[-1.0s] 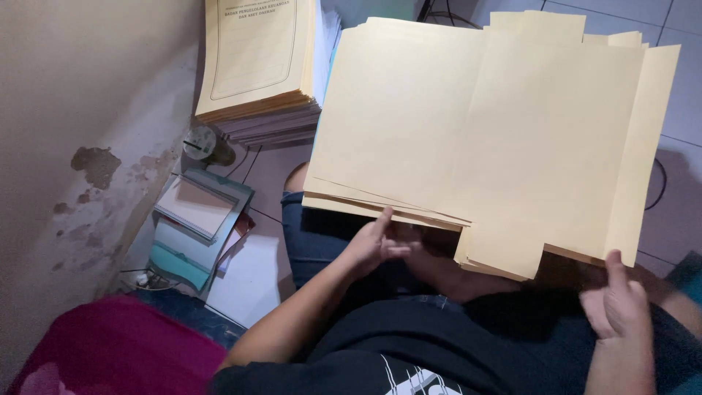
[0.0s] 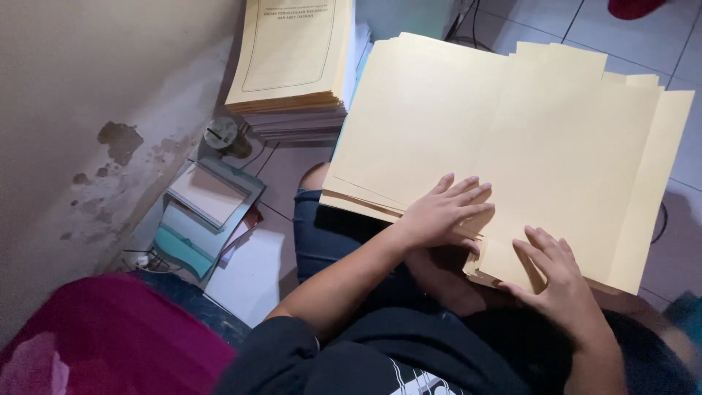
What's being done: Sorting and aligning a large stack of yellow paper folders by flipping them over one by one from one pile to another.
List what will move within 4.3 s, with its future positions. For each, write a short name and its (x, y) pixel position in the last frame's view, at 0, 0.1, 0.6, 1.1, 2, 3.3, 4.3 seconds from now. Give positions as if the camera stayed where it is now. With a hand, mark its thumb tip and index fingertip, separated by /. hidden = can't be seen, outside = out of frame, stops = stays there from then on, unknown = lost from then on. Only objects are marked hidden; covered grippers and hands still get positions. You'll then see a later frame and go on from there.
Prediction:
unfolded yellow paper folder: (505, 154) (506, 153) (506, 153) (508, 151) (502, 145) (500, 123) (495, 133)
left hand: (477, 254)/(493, 204) (477, 254)/(492, 204) (481, 244)/(497, 211) (482, 231)/(501, 216) (348, 161)/(333, 152) (503, 206)/(516, 193) (493, 204)/(499, 209)
right hand: (508, 286)/(514, 245) (518, 280)/(516, 253) (550, 241)/(553, 229) (525, 230)/(562, 207) (585, 233)/(646, 220) (509, 214)/(523, 182) (619, 249)/(651, 232)

